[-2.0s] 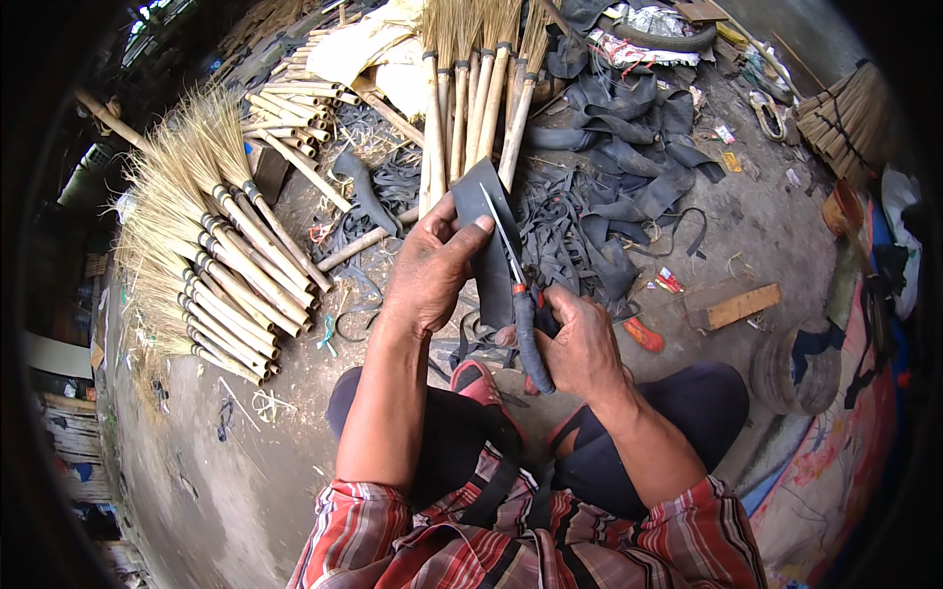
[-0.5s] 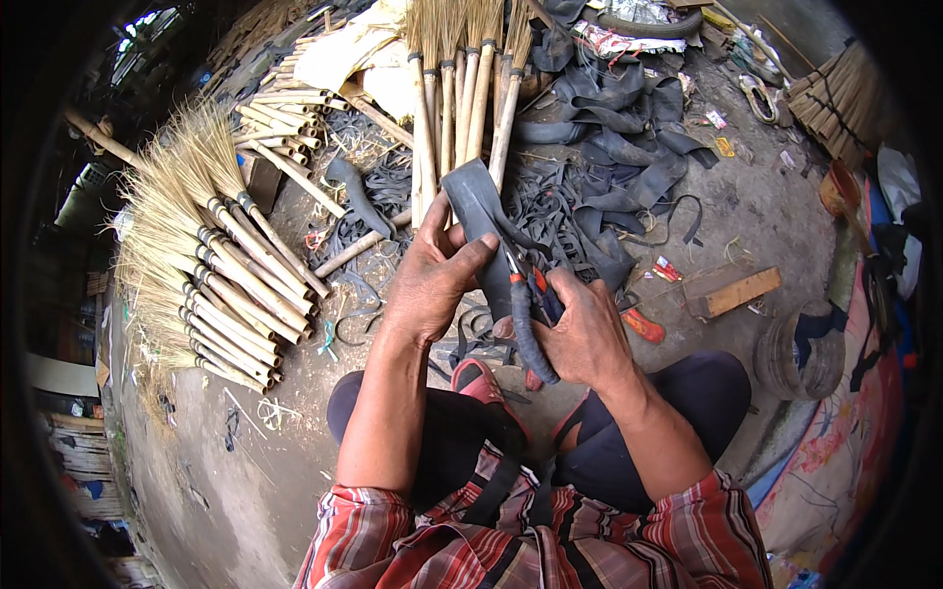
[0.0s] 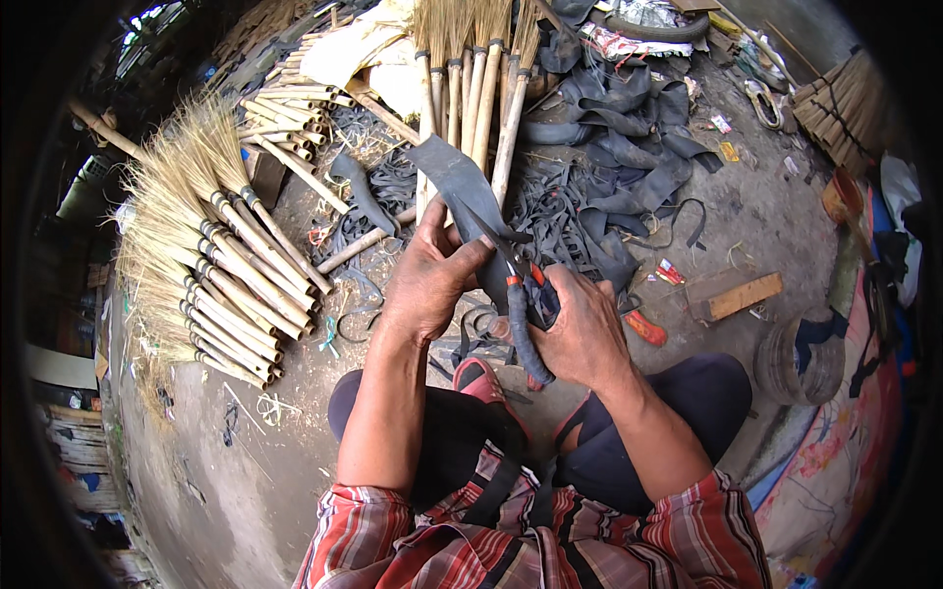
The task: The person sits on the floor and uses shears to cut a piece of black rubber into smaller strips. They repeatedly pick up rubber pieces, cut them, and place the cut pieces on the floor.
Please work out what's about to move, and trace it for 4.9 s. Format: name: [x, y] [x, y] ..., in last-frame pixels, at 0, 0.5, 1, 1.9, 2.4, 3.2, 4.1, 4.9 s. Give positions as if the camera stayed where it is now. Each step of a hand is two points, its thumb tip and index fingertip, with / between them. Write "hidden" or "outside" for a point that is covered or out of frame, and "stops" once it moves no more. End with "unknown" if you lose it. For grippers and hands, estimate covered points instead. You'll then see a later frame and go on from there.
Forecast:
shears with wrapped orange handles: [519, 283] [515, 288] [520, 287] [520, 280] [518, 280] [523, 274] [536, 267] [543, 265]
black rubber piece: [473, 214] [465, 209] [469, 216] [474, 206] [476, 214] [486, 220] [502, 241] [512, 234]
left hand: [494, 239]/[470, 189] [478, 225]/[453, 184] [475, 224]/[453, 184] [493, 238]/[469, 191] [488, 236]/[471, 189] [498, 236]/[488, 191] [510, 247]/[513, 212] [510, 223]/[516, 211]
right hand: [493, 332]/[546, 287] [495, 333]/[542, 308] [501, 342]/[548, 325] [498, 327]/[552, 300] [494, 321]/[547, 296] [505, 317]/[555, 303] [509, 299]/[555, 292] [519, 300]/[540, 277]

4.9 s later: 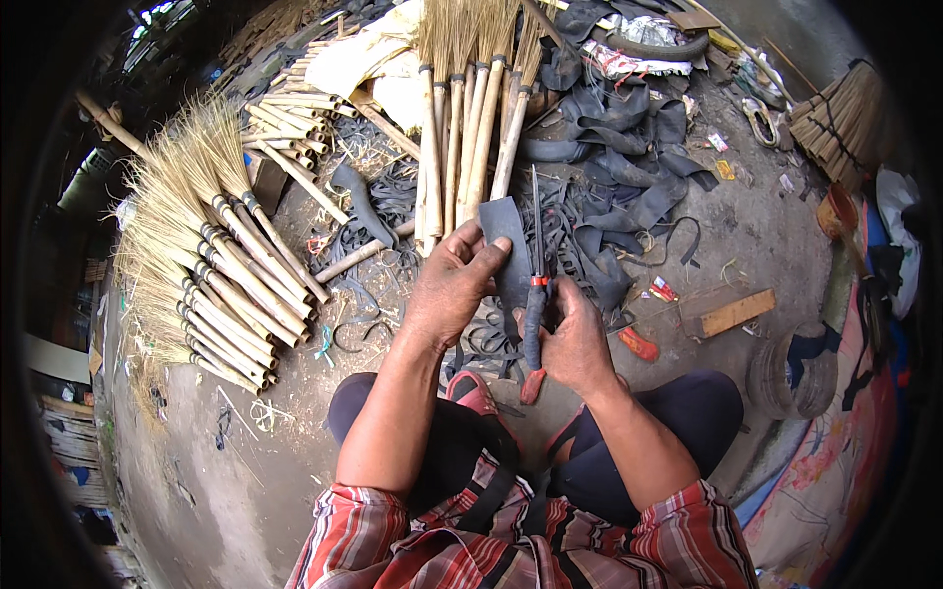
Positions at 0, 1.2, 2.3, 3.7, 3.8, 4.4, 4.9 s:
shears with wrapped orange handles: [538, 281] [547, 288] [540, 298] [534, 294] [538, 290] [529, 294] [522, 302]
black rubber piece: [508, 250] [480, 220] [493, 234] [493, 236] [503, 243] [492, 253] [487, 252]
left hand: [507, 240]/[512, 228] [484, 233]/[479, 209] [507, 258]/[503, 226] [501, 239]/[500, 207] [511, 249]/[514, 213] [496, 248]/[500, 218] [489, 248]/[493, 225]
right hand: [514, 314]/[535, 293] [530, 325]/[529, 318] [520, 334]/[529, 331] [510, 329]/[526, 324] [513, 328]/[531, 323] [516, 337]/[531, 322] [509, 339]/[533, 325]

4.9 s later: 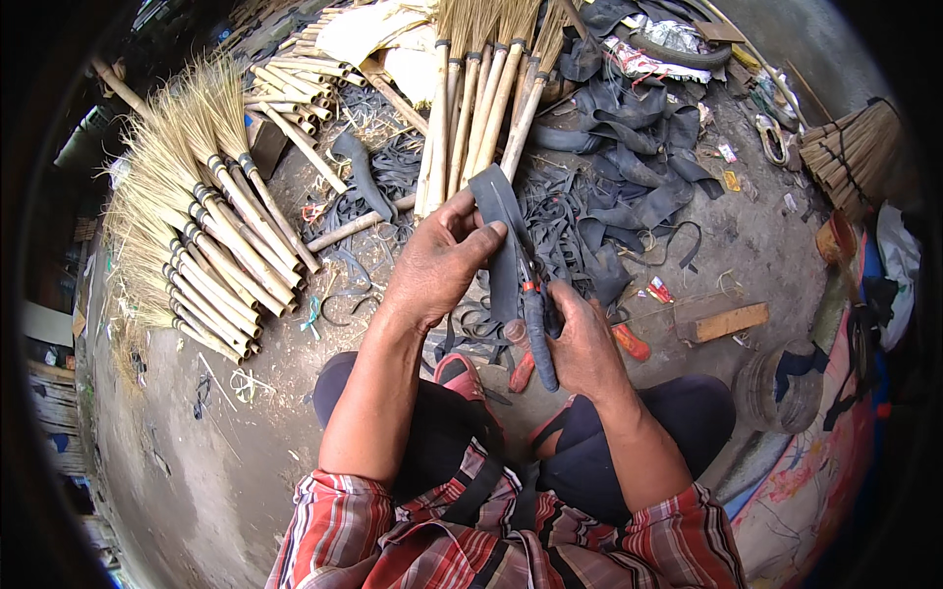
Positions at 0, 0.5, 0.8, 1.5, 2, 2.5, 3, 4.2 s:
black rubber piece: [501, 233] [493, 226] [504, 236] [498, 231] [498, 226] [494, 219] [480, 196] [476, 200]
left hand: [505, 229]/[510, 206] [493, 218]/[496, 187] [510, 239]/[513, 203] [500, 233]/[502, 204] [505, 239]/[501, 201] [506, 243]/[497, 195] [493, 235]/[483, 189] [494, 233]/[481, 187]
right hand: [514, 325]/[539, 313] [504, 335]/[539, 322] [499, 333]/[549, 313] [504, 331]/[549, 323] [502, 335]/[555, 316] [494, 331]/[552, 309] stops

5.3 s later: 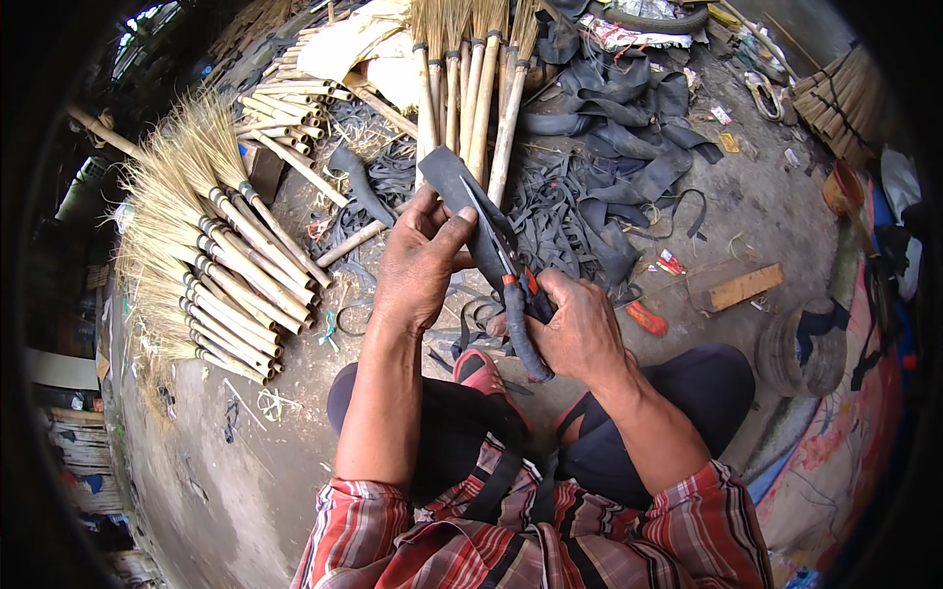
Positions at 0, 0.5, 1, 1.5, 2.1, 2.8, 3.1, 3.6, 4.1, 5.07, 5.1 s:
shears with wrapped orange handles: [514, 280] [520, 274] [522, 271] [529, 261] [542, 262] [752, 212] [733, 200] [586, 234] [555, 259] [539, 278] [539, 278]
black rubber piece: [469, 211] [482, 220] [486, 228] [493, 240] [515, 221] [611, 285] [615, 291] [533, 201] [480, 164] [493, 201] [494, 202]
left hand: [473, 212]/[467, 181] [481, 216]/[484, 189] [489, 230]/[500, 208] [497, 238]/[504, 199] [515, 212]/[498, 190] [570, 299]/[573, 311] [579, 333]/[585, 334] [527, 208]/[532, 206] [480, 179]/[469, 166] [497, 213]/[496, 192] [499, 216]/[500, 198]
right hand: [494, 329]/[543, 311] [500, 319]/[548, 305] [501, 315]/[550, 297] [506, 302]/[555, 299] [523, 291]/[539, 276] [719, 207]/[716, 213] [703, 199]/[700, 202] [568, 267]/[570, 269] [549, 292]/[547, 283] [533, 324]/[527, 304] [535, 324]/[527, 305]

